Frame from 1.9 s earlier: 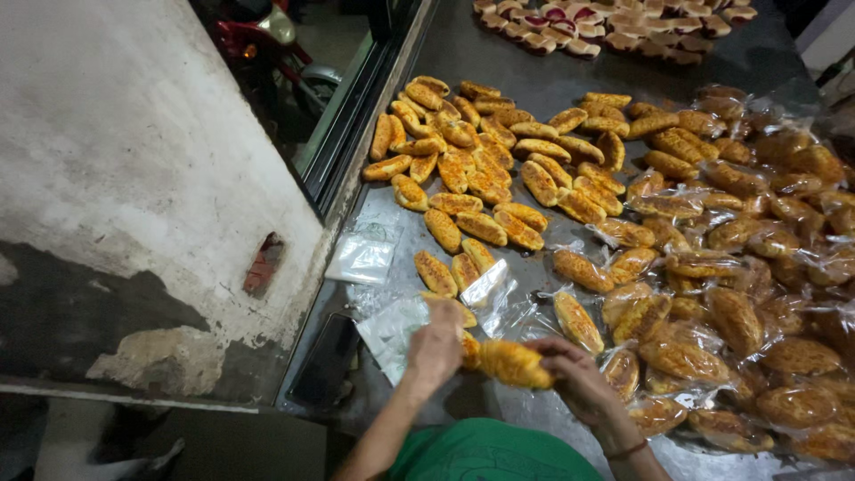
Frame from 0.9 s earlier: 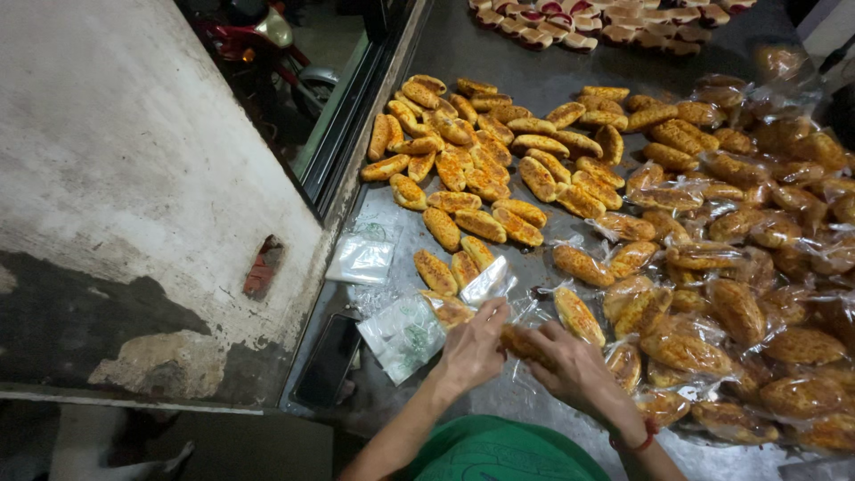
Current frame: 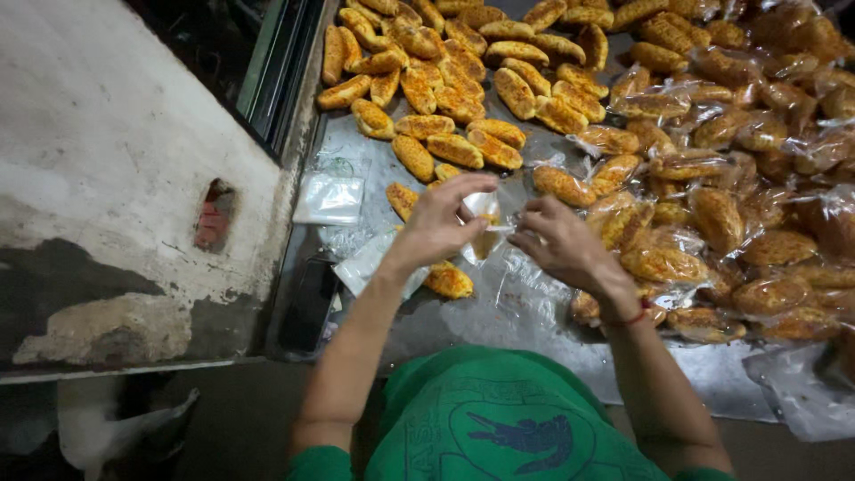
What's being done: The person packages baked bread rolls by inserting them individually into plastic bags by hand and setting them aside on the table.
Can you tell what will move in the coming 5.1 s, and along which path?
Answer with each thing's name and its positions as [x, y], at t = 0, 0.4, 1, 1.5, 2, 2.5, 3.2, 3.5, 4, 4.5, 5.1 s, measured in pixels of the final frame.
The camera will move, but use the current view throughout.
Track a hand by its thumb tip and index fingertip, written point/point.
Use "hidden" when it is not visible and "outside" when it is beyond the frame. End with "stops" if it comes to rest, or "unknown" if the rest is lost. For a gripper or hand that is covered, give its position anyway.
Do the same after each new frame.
golden bread roll: [486, 234] [494, 228] [475, 191] [513, 275] [509, 269] [499, 279] [518, 235] [676, 157] hidden hidden hidden
clear plastic bag: [486, 227] [505, 213] [477, 200] [514, 265] [510, 265] [501, 276] [524, 229] [668, 159] hidden hidden hidden
clear plastic bag: hidden hidden hidden hidden hidden hidden hidden [500, 244] [531, 266] [529, 220] [540, 193]
left hand: [486, 220]/[498, 182] [498, 183]/[503, 173] [475, 206]/[483, 217] [506, 235]/[514, 218] [493, 253]/[493, 241] [505, 254]/[516, 241] [493, 196]/[489, 191] [490, 232]/[494, 218] [529, 236]/[534, 223] [490, 203]/[492, 214] [488, 196]/[490, 182]
right hand: [516, 237]/[519, 227] [547, 196]/[544, 199] [501, 242]/[496, 234] [524, 224]/[516, 221] [516, 254]/[509, 231] [517, 243]/[510, 246] [572, 202]/[569, 209] [653, 186]/[650, 181] [528, 253]/[532, 245] [581, 197]/[580, 209] [596, 194]/[593, 205]

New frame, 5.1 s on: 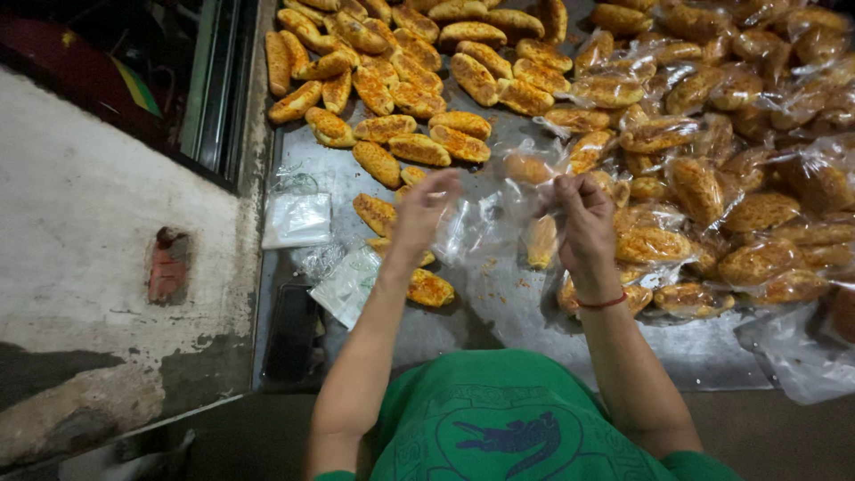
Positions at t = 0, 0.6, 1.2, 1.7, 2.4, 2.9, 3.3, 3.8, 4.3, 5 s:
golden bread roll: [460, 144] [460, 144] [456, 175] [473, 193] [474, 214] [465, 236] [457, 170] [459, 208] [488, 285] [535, 214]
clear plastic bag: [510, 187] [469, 242] [415, 245] [431, 249] [455, 232] [450, 240] [457, 189] [455, 213] [488, 276] [541, 213]
golden bread roll: [418, 150] [418, 150] [420, 161] [455, 163] [489, 160] stops
left hand: [458, 195]/[458, 180] [427, 238]/[436, 237] [384, 243]/[366, 216] [402, 241]/[386, 208] [459, 237]/[454, 181] [437, 237]/[435, 191] [451, 228]/[449, 225] [443, 226]/[450, 240] [481, 252]/[481, 244] [464, 243]/[457, 206]
right hand: [568, 181]/[566, 194] [490, 214]/[489, 207] [478, 167]/[476, 166] [463, 204]/[467, 183] [457, 219]/[462, 197] [480, 239]/[479, 224] [511, 222]/[509, 219] [467, 264]/[459, 257] [498, 238]/[491, 241] [589, 198]/[587, 202]

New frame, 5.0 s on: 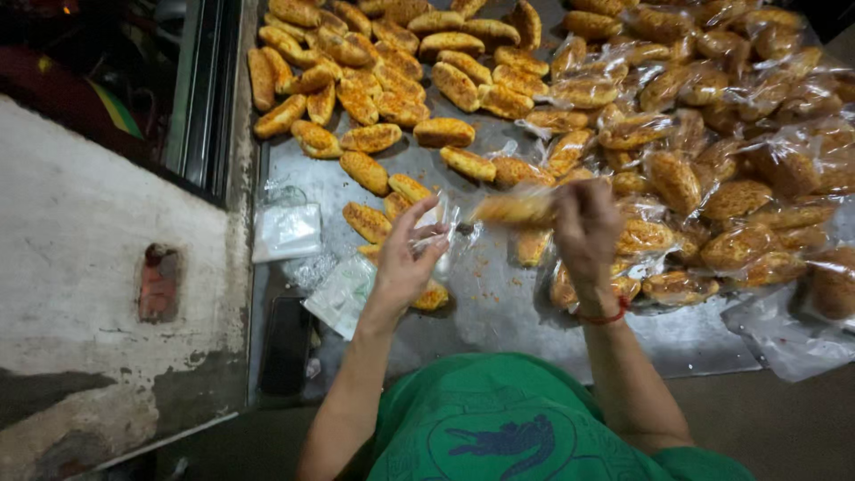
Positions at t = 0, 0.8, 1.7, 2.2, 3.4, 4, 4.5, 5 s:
golden bread roll: [514, 208] [590, 132] stops
clear plastic bag: [521, 207] [590, 132] stops
golden bread roll: [468, 163] [468, 163] [467, 178] [444, 198] [492, 258] [477, 214] [584, 86] [611, 68]
clear plastic bag: [441, 227] [460, 224] [453, 212] [447, 209] [491, 249] [477, 207] [585, 85] [611, 68]
left hand: [446, 239]/[437, 204] [458, 231]/[458, 224] [431, 209]/[428, 180] [434, 210]/[435, 166] [462, 221]/[456, 216] [460, 172]/[459, 174] [427, 203]/[424, 199] [421, 215]/[429, 208]
right hand: [564, 188]/[563, 192] [471, 237]/[479, 220] [484, 174]/[496, 152] [473, 228]/[482, 218] [471, 205]/[465, 203] [491, 188]/[490, 186] [543, 166]/[539, 164] [497, 188]/[480, 173]

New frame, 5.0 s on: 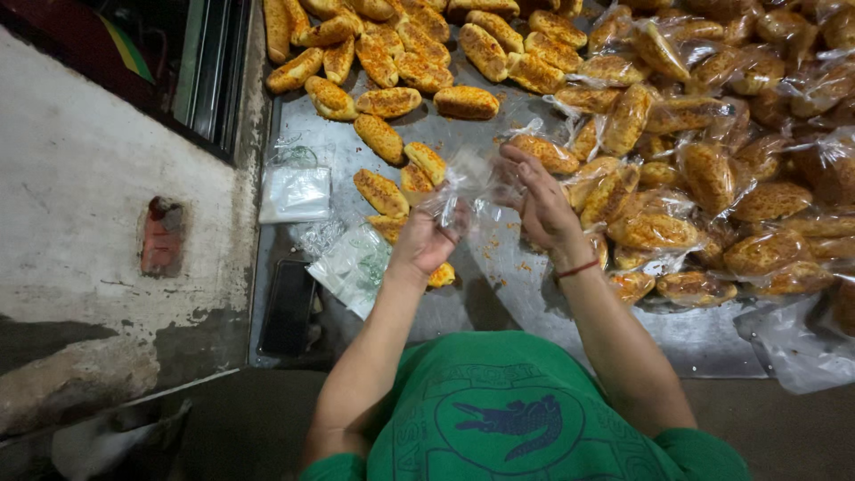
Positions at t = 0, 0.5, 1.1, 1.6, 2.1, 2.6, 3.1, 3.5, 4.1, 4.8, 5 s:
golden bread roll: [536, 73] [536, 73] [536, 73] [536, 73] [536, 73] [536, 73] [536, 73] [536, 73] [536, 73] [569, 73] [567, 84]
clear plastic bag: [470, 190] [494, 205] [490, 226] [471, 223] [501, 179] [530, 132] [497, 156] [468, 173] [445, 159] [415, 167] [445, 153]
golden bread roll: [484, 52] [484, 52] [484, 52] [484, 52] [484, 52] [484, 52] [484, 52] [484, 52] [484, 52] [535, 70] [507, 129]
left hand: [440, 190]/[449, 183] [410, 172]/[460, 173] [457, 188]/[458, 178] [462, 183]/[454, 172] [413, 163]/[434, 168] [443, 219]/[443, 211] [467, 178]/[469, 180] [422, 180]/[421, 176] [451, 149]/[450, 148] [397, 156]/[391, 120] [439, 152]/[434, 117]
right hand: [523, 169]/[506, 151] [499, 169]/[503, 175] [495, 186]/[494, 186] [501, 177]/[496, 182] [531, 153]/[523, 151] [588, 129]/[582, 136] [542, 158]/[582, 137] [494, 159]/[499, 160] [490, 116]/[494, 110] [571, 75]/[600, 42] [570, 87]/[595, 35]

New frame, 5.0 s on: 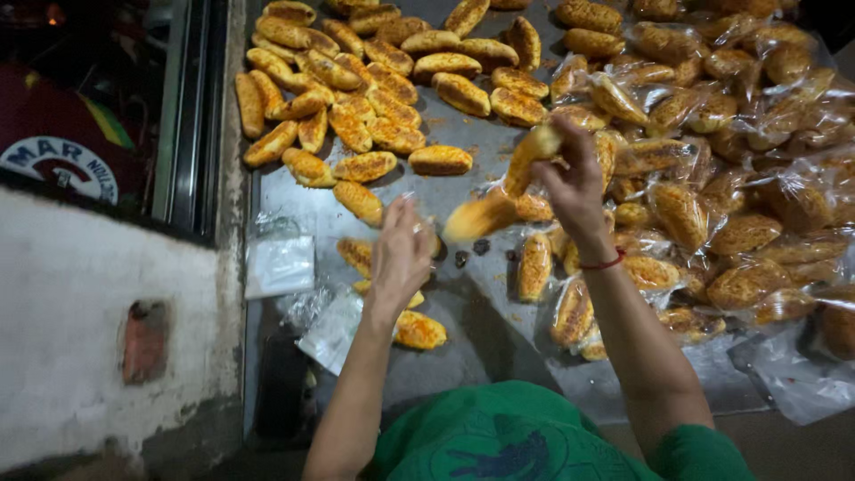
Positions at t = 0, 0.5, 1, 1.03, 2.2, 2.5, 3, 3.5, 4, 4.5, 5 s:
golden bread roll: [530, 158] [474, 213] [459, 286] [464, 294] [472, 288] [459, 276] [631, 172] [636, 181] stops
clear plastic bag: [422, 230] [459, 245] [460, 267] [463, 274] [471, 280] [459, 271] [618, 170] [636, 181] stops
golden bread roll: [478, 218] [435, 326] stops
clear plastic bag: hidden hidden hidden hidden hidden hidden [404, 287] [490, 231] [495, 238] [465, 240] [384, 297]
left hand: [416, 233]/[407, 199] [444, 252]/[441, 195] [432, 249]/[436, 235] [434, 245]/[437, 234] [463, 290]/[470, 276] [458, 276]/[466, 279] [398, 252]/[388, 220] [391, 241]/[401, 236] [432, 246]/[437, 240] [450, 259]/[449, 263] [360, 304]/[352, 298]
right hand: [533, 165]/[550, 118] [479, 243]/[496, 201] [485, 254]/[485, 259] [485, 245]/[485, 249] [474, 265]/[468, 261] [475, 279]/[471, 264] [621, 198]/[630, 193] [530, 225]/[518, 217] [549, 224]/[541, 220] [494, 274]/[494, 252] [433, 252]/[440, 221]

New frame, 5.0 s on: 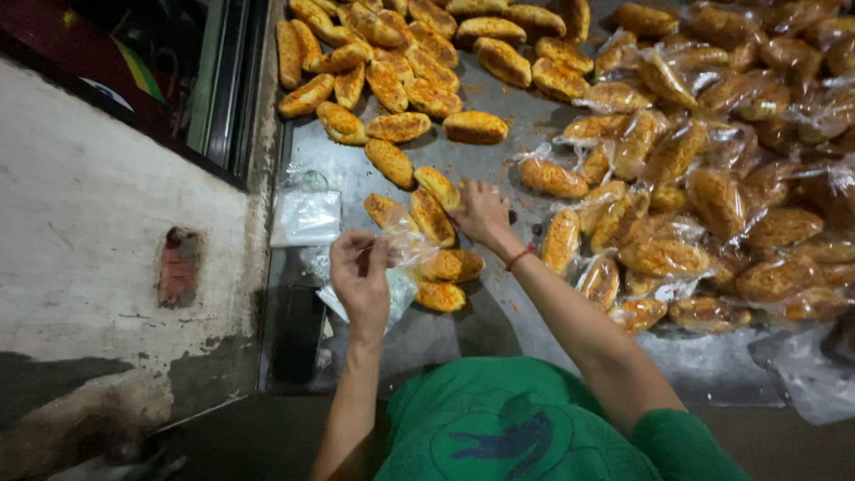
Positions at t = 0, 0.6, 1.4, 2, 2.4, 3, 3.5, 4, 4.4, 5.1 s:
golden bread roll: [438, 188] [483, 230] [520, 223] [454, 217] [478, 295] [491, 180] [506, 277] [487, 261] [538, 199] [642, 104]
clear plastic bag: [405, 240] [433, 232] [448, 212] [456, 215] [479, 267] [489, 183] [508, 265] [488, 252] [546, 194] [641, 102]
left hand: [381, 245]/[373, 238] [432, 240]/[430, 190] [434, 250]/[442, 228] [450, 232]/[458, 181] [464, 223]/[465, 215] [464, 207]/[469, 208] [487, 247]/[484, 241] [486, 244]/[484, 239] [415, 222]/[412, 206] [374, 273]/[363, 259]
right hand: [454, 212]/[464, 181] [485, 232]/[484, 205] [496, 226]/[507, 205] [471, 240]/[470, 224] [510, 212]/[514, 215] [495, 247]/[491, 238] [502, 231]/[496, 226] [496, 249]/[494, 233] [598, 186]/[591, 194] [469, 271]/[467, 257]

